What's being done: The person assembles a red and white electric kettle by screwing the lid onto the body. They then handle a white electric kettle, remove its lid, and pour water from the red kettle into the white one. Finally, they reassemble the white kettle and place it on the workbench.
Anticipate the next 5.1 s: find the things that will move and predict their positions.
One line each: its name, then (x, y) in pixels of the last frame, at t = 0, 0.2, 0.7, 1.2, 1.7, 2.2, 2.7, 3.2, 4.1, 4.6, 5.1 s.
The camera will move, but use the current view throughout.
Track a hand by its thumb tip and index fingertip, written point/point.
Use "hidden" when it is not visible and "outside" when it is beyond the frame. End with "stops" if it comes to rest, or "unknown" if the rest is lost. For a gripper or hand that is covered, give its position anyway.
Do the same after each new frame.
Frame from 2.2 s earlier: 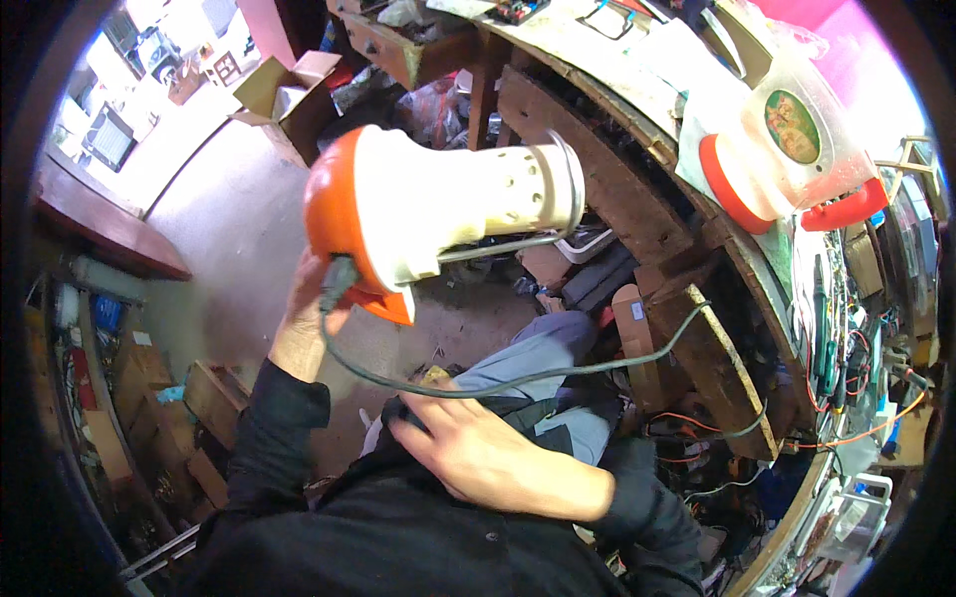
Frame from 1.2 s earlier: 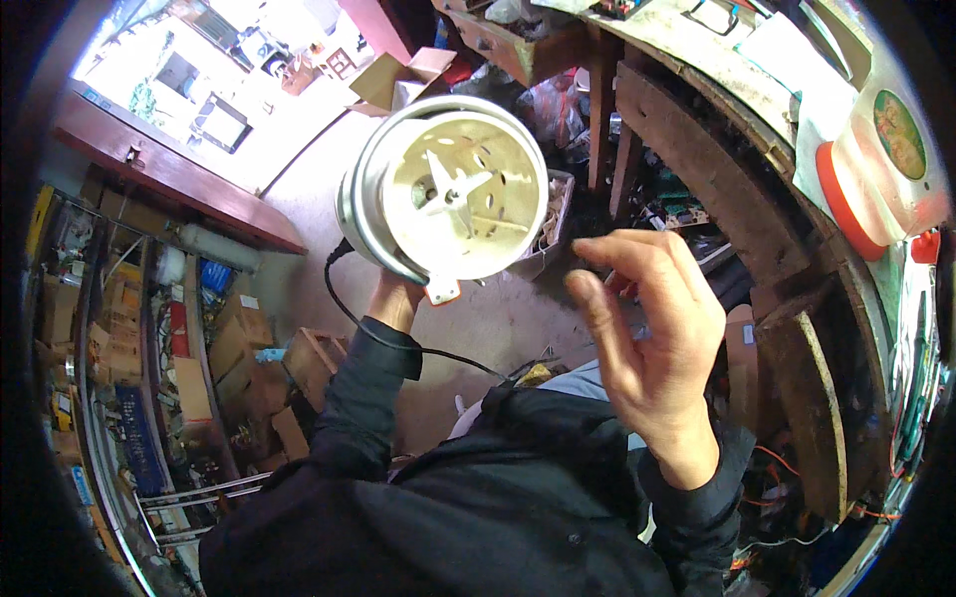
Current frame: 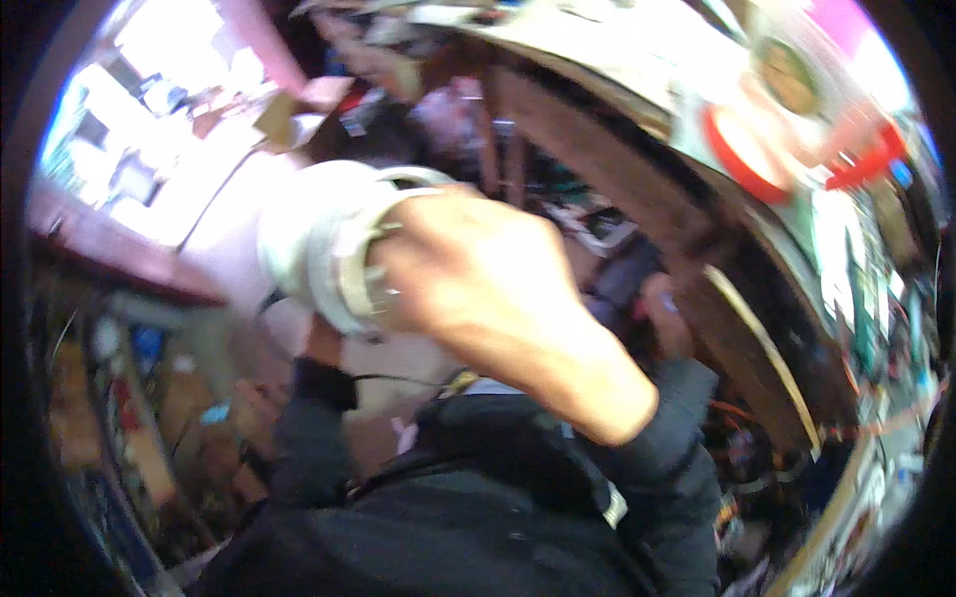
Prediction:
orange and cream kettle lid with blade unit and cord: (341, 242) (301, 237) (340, 226) (386, 234) (395, 235) (378, 229) (367, 234) (356, 240) (361, 221) (320, 240) (321, 216)
left hand: (343, 225)/(366, 216) (336, 218)/(358, 210) (359, 202)/(381, 197) (361, 227)/(384, 220) (364, 225)/(387, 217) (359, 220)/(379, 212) (352, 222)/(372, 215) (345, 221)/(365, 213) (327, 230)/(346, 220) (302, 238)/(319, 226) (277, 232)/(285, 225)
right hand: (403, 287)/(412, 264) (386, 292)/(405, 273) (523, 224)/(541, 221) (523, 257)/(514, 232) (455, 267)/(452, 242) (443, 248)/(443, 221) (453, 275)/(459, 239) (438, 281)/(437, 250) (433, 250)/(459, 250) (462, 351)/(463, 332) (424, 407)/(444, 395)

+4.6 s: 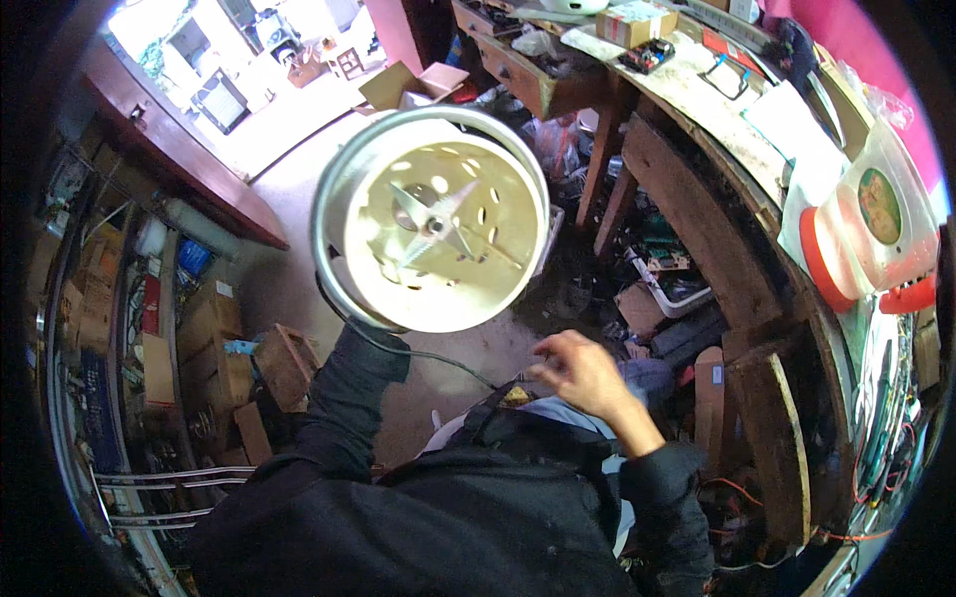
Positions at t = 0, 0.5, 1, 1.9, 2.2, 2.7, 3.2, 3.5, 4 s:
orange and cream kettle lid with blade unit and cord: (427, 221) (434, 199) (412, 255) (490, 91) (585, 5) outside (747, 34) (760, 59) (773, 81)
left hand: (411, 213)/(430, 207) (383, 198)/(392, 195) (379, 235)/(373, 231) (403, 124)/(402, 97) (462, 22)/(455, 12) outside (679, 22)/(676, 28) (698, 49)/(699, 53) (718, 65)/(720, 68)
right hand: (537, 369)/(542, 351) (483, 410)/(502, 404) (530, 423)/(529, 413) (600, 391)/(596, 370) (683, 353)/(682, 335) (785, 268)/(794, 259) (784, 283)/(790, 270) stops

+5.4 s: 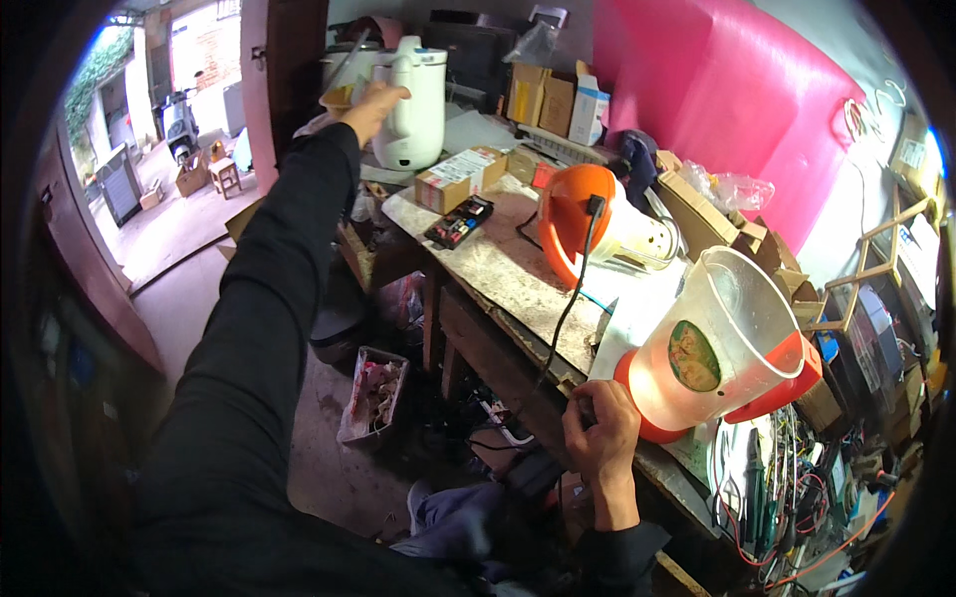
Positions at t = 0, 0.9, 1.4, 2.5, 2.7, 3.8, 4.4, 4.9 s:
white kettle body: (408, 116) (348, 134) (328, 455) (359, 502) (366, 487) (371, 435) (368, 414) (361, 424)
white kettle lid with steel shaft: (409, 55) (360, 60) (352, 388) (403, 476) (403, 473) (561, 510) (836, 518) (808, 448)
left hand: (411, 92)/(404, 91) (340, 109)/(335, 123) (306, 431)/(308, 415) (351, 493)/(354, 471) (346, 488)/(340, 473) (308, 463)/(283, 431) (300, 443)/(288, 410) (285, 452)/(273, 421)
right hand: (577, 404)/(582, 396) (563, 401)/(575, 395) (427, 427)/(411, 391) (457, 439)/(442, 419) (488, 413)/(472, 389) (635, 499)/(638, 474) (850, 548)/(853, 519) (826, 452)/(828, 445)

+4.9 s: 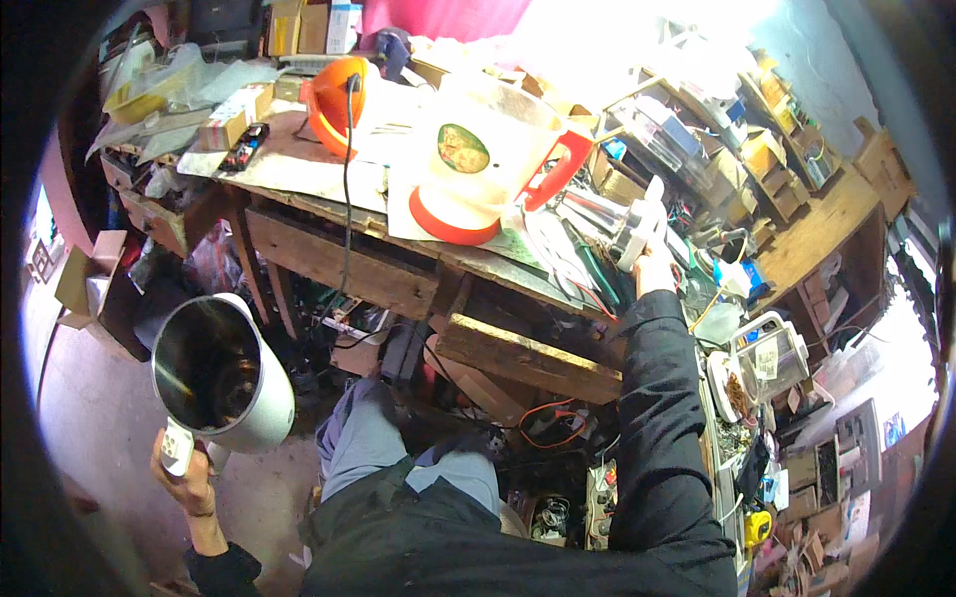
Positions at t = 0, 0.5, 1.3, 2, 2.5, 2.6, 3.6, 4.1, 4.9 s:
clear kettle jug with red handle and base: (478, 161) (478, 161) (469, 155) (390, 183) (267, 339) (250, 360) (242, 349) (236, 331) (210, 268)
white kettle body: (224, 376) (229, 373) (247, 366) (215, 388) (223, 405) (224, 407) (236, 408) (237, 403) (187, 406)
left hand: (191, 460)/(164, 435) (202, 454)/(173, 422) (218, 439)/(203, 429) (224, 463)/(209, 461) (232, 470)/(219, 464) (234, 470)/(220, 464) (240, 467)/(228, 463) (241, 462)/(230, 455) (227, 442)/(209, 435)
right hand: (644, 226)/(643, 222) (643, 223)/(641, 231) (570, 126)/(558, 141) (586, 65)/(554, 59) (399, 170)/(401, 141) (359, 199)/(371, 161) (242, 297)/(237, 198) (193, 365)/(135, 297) (251, 484)/(242, 465)

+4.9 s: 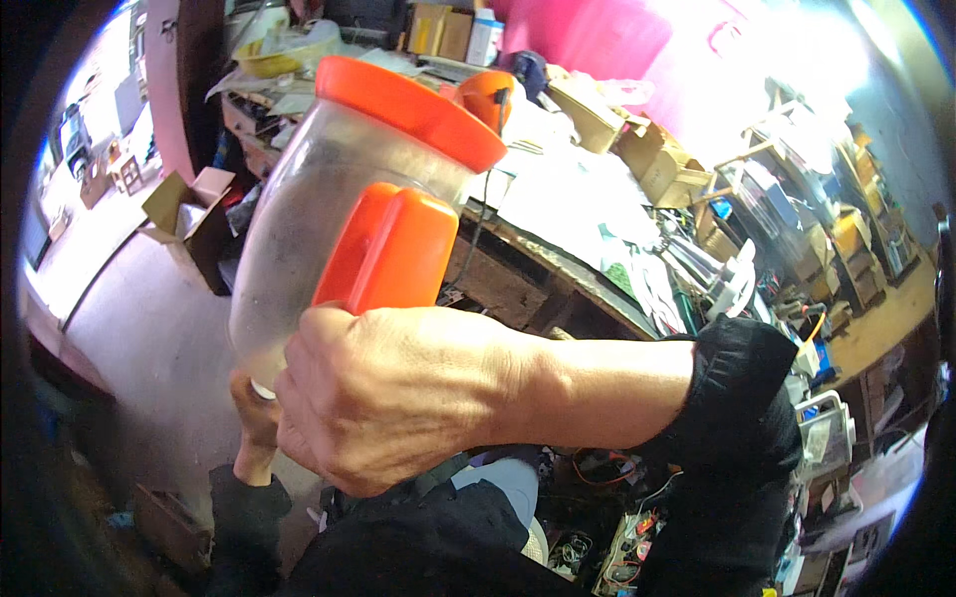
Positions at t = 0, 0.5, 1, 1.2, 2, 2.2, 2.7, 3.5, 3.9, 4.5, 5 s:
orange and cream kettle lid with blade unit and cord: (493, 107) (493, 107) (493, 107) (493, 107) (493, 107) (493, 107) (509, 125) (386, 38) (269, 81) (314, 143) (335, 152)
clear kettle jug with red handle and base: (358, 216) (556, 174) (790, 152) (816, 209) (770, 224) (728, 203) (748, 282) (587, 308) (424, 269) (366, 266) (343, 265)
white kettle body: (276, 336) (375, 328) (545, 195) (589, 170) (613, 171) (601, 170) stops
left hand: (305, 381)/(288, 369) (298, 342)/(299, 339) (480, 151)/(481, 154) (566, 127)/(562, 139) (625, 130)/(612, 135) (624, 128)/(608, 130) (486, 134)/(483, 125) (311, 44)/(316, 37) (183, 52)/(200, 36) (266, 126)/(270, 119) (327, 91)/(339, 87)
right hand: (347, 413)/(352, 391) (569, 137)/(602, 80) (901, 172)/(890, 181) (916, 225)/(904, 234) (878, 236)/(858, 253) (857, 222)/(832, 234) (875, 330)/(853, 298) (703, 320)/(695, 295) (478, 252)/(501, 238) (398, 259)/(432, 235) (383, 256)/(413, 239)

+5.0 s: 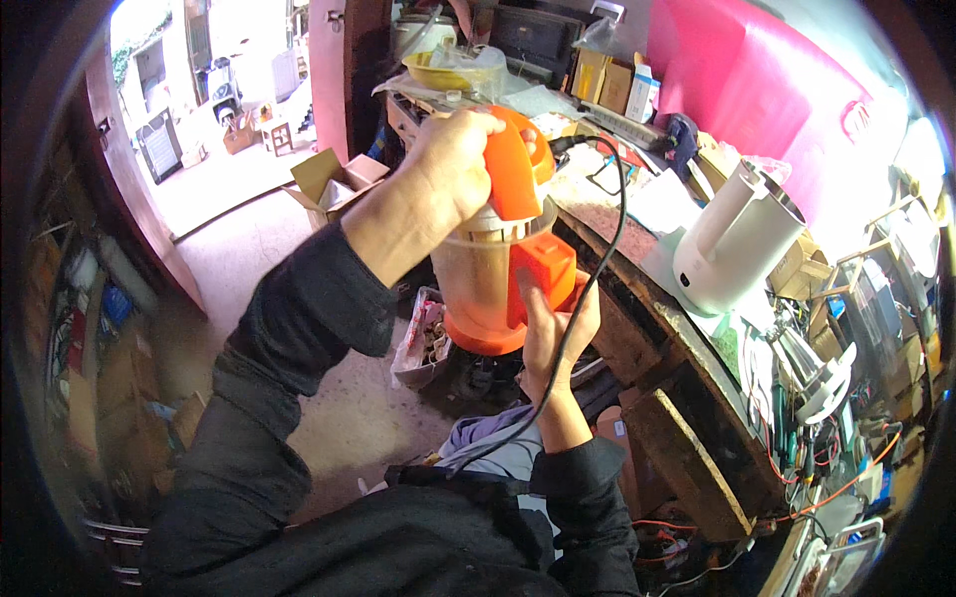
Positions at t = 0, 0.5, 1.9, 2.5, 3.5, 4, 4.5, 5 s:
orange and cream kettle lid with blade unit and cord: (505, 176) (506, 177) (374, 208) (410, 128) (502, 27) (537, 58) (529, 53) (541, 47)
clear kettle jug with red handle and base: (490, 276) (492, 285) (403, 290) (410, 220) (502, 77) (532, 88) (522, 83) (534, 81)
left hand: (507, 121)/(516, 120) (505, 156)/(515, 142) (422, 273)/(441, 280) (369, 205)/(381, 216) (495, 42)/(479, 60) (529, 63)/(506, 74) (513, 72)/(488, 72) (550, 339)/(554, 312)
right hand: (528, 278)/(557, 271) (519, 263)/(548, 255) (411, 341)/(433, 308) (544, 268)/(548, 260) (582, 257)/(583, 236) (586, 262)/(586, 236) (584, 255)/(585, 233) (588, 247)/(589, 229)

